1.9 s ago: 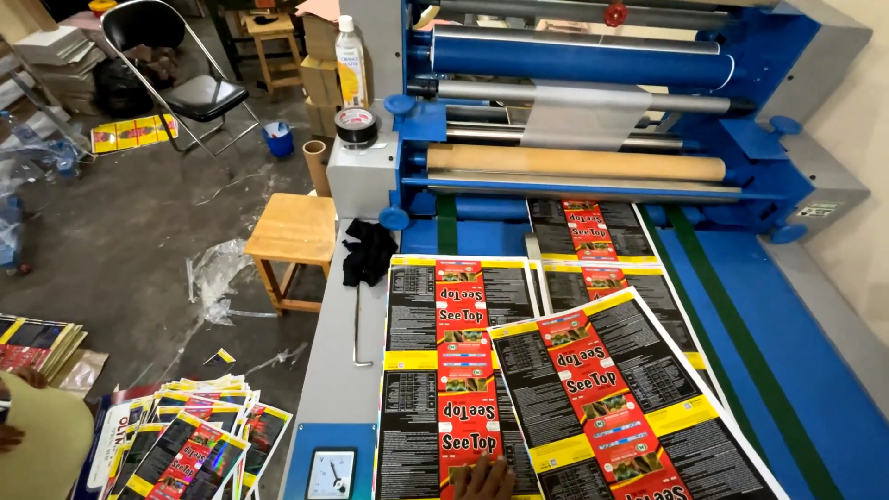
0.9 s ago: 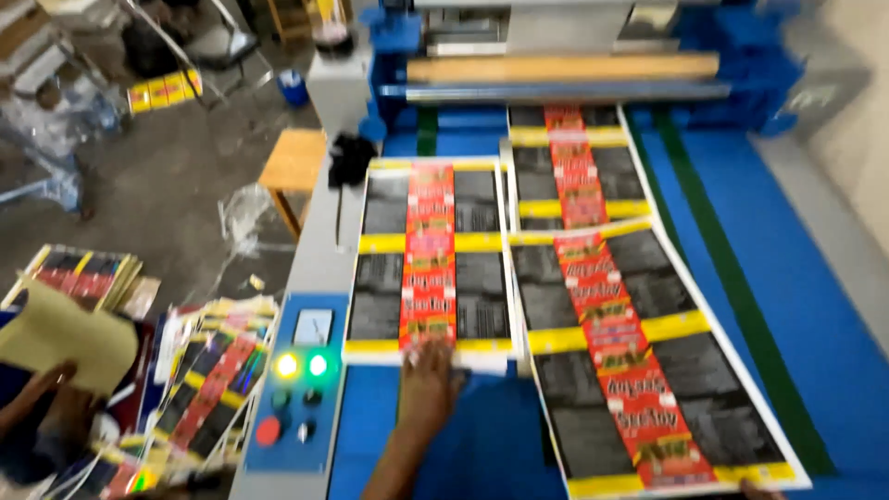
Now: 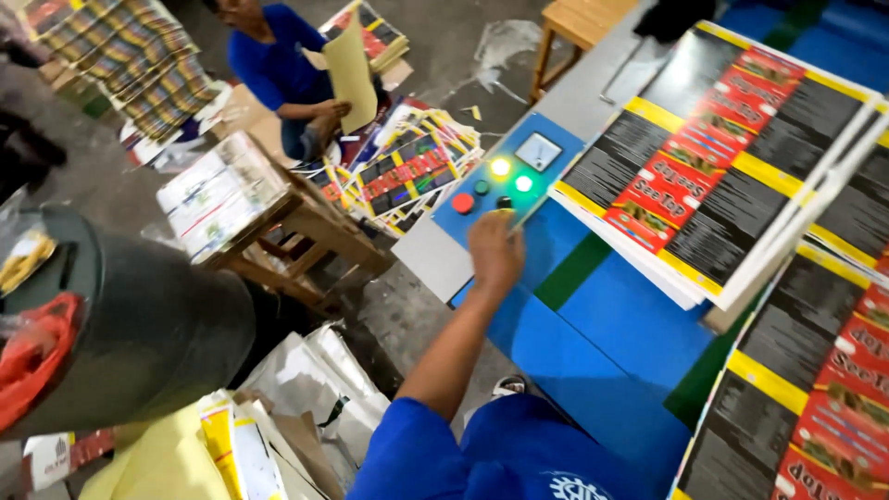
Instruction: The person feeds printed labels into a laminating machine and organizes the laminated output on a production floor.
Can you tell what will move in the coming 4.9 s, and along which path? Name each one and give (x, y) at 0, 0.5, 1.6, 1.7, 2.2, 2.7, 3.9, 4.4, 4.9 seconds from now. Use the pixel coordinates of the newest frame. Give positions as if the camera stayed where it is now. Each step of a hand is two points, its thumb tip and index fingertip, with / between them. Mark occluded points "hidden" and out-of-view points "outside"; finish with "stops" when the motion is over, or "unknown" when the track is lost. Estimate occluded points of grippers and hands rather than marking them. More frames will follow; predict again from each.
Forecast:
left hand: (515, 230)/(510, 213) (610, 260)/(613, 231) (475, 246)/(465, 232) (477, 242)/(466, 226) (482, 239)/(466, 212) (483, 239)/(460, 206) (483, 242)/(456, 206) stops

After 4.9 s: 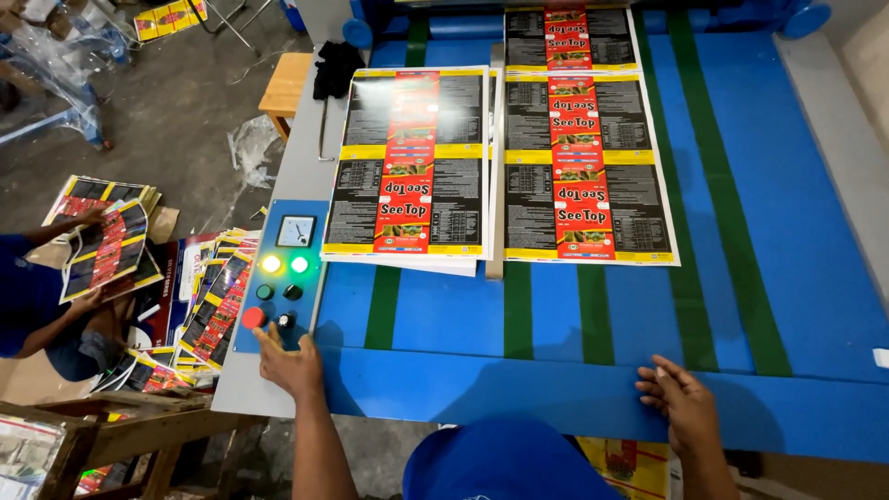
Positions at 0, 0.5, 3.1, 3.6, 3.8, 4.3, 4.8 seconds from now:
left hand: (305, 338)/(254, 328) (245, 359)/(231, 346) unknown
right hand: (662, 370)/(655, 360) (645, 353)/(639, 354) (248, 99)/(250, 103) (292, 4)/(300, 13) (311, 1)/(314, 8) outside outside

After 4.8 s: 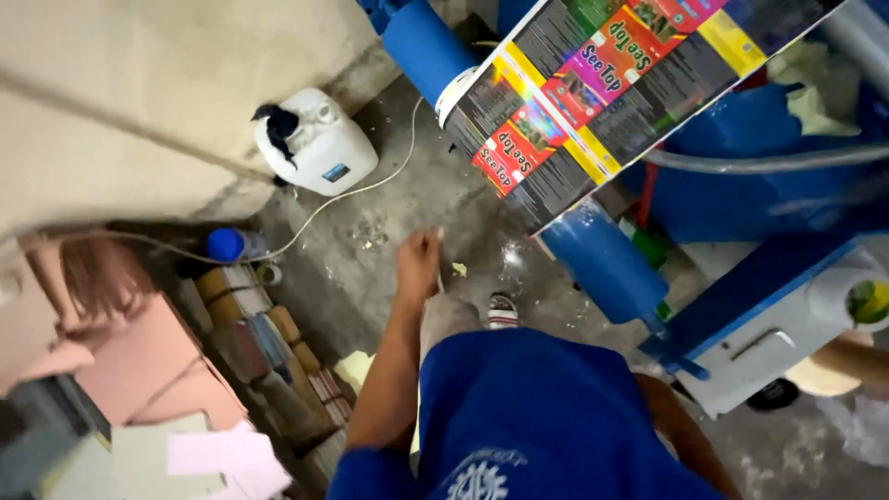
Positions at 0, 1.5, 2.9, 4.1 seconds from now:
left hand: (440, 231)/(435, 242) (549, 76)/(545, 79) (548, 73)/(546, 76) (553, 81)/(551, 78)
right hand: (624, 387)/(617, 383) (505, 433)/(505, 431) (508, 423)/(505, 422) (534, 433)/(535, 427)

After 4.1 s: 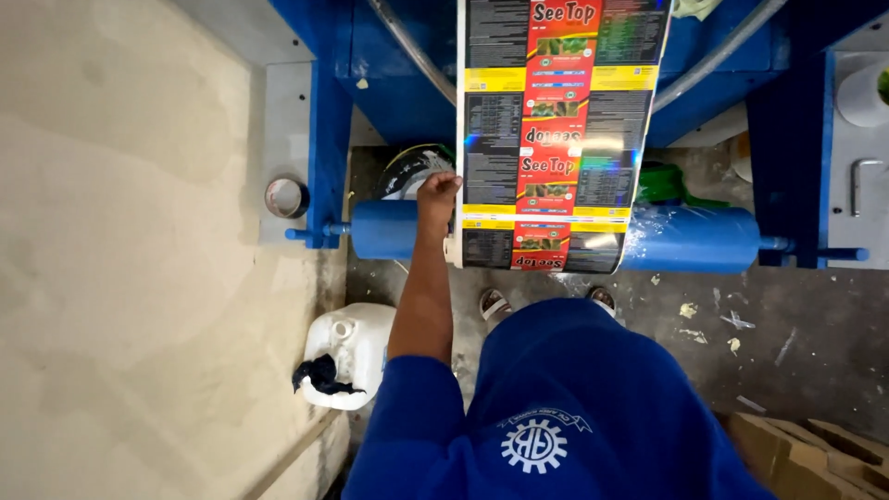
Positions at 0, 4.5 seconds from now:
left hand: (461, 179)/(457, 178) outside
right hand: (734, 436)/(726, 424) outside

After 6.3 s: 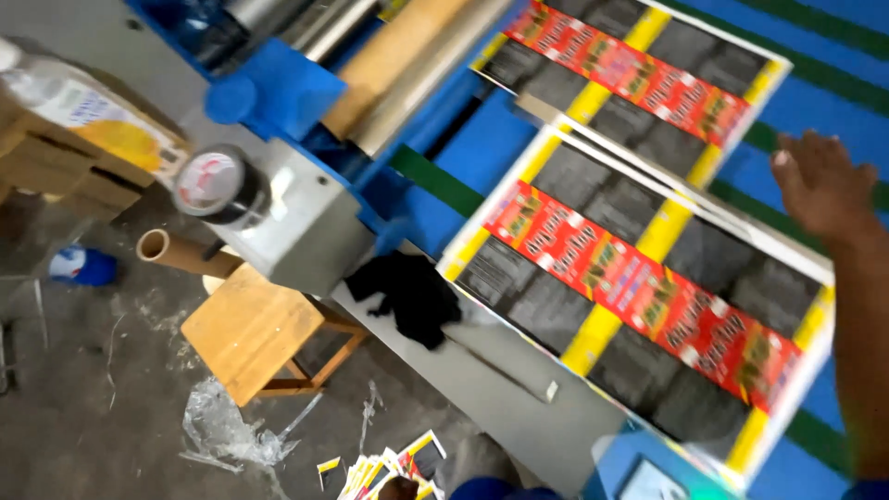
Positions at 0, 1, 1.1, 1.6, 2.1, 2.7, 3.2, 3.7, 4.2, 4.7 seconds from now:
long metal guide bar: (674, 187) (674, 187) (674, 187) (674, 187) (674, 187) (623, 183) (604, 186) (609, 190) (618, 188) (618, 184)
left hand: (425, 484)/(419, 490) outside outside outside (762, 469)/(717, 450) (473, 112)/(447, 105) (477, 114)/(466, 116) (483, 118)/(470, 117) stops
right hand: (778, 159)/(787, 138) outside outside outside (873, 306)/(865, 258) (793, 301)/(774, 256) (785, 316)/(769, 275) (791, 315)/(775, 278) (799, 310)/(784, 274) (802, 311)/(785, 275)

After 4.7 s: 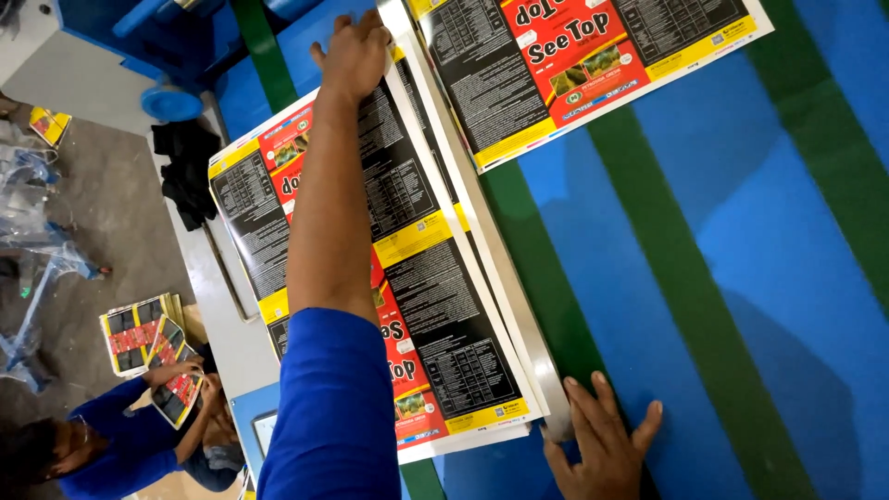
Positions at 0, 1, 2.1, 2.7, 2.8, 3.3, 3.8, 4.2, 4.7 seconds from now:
red, black and yellow SeeTop label sheet: (372, 254) (372, 254) (357, 254) (362, 288) (375, 317) (605, 295) (711, 284) (689, 268) (651, 216)
long metal guide bar: (472, 201) (493, 211) stops
left hand: (380, 34)/(385, 23) (377, 20)/outside (433, 439)/(416, 405) (408, 454)/(410, 438) (439, 494)/(443, 480) outside outside outside outside
right hand: (553, 439)/(573, 398) (555, 438)/(578, 391) (547, 461)/(586, 406) outside outside (831, 462)/(823, 451) outside outside/(873, 436) (831, 359)/(810, 349)

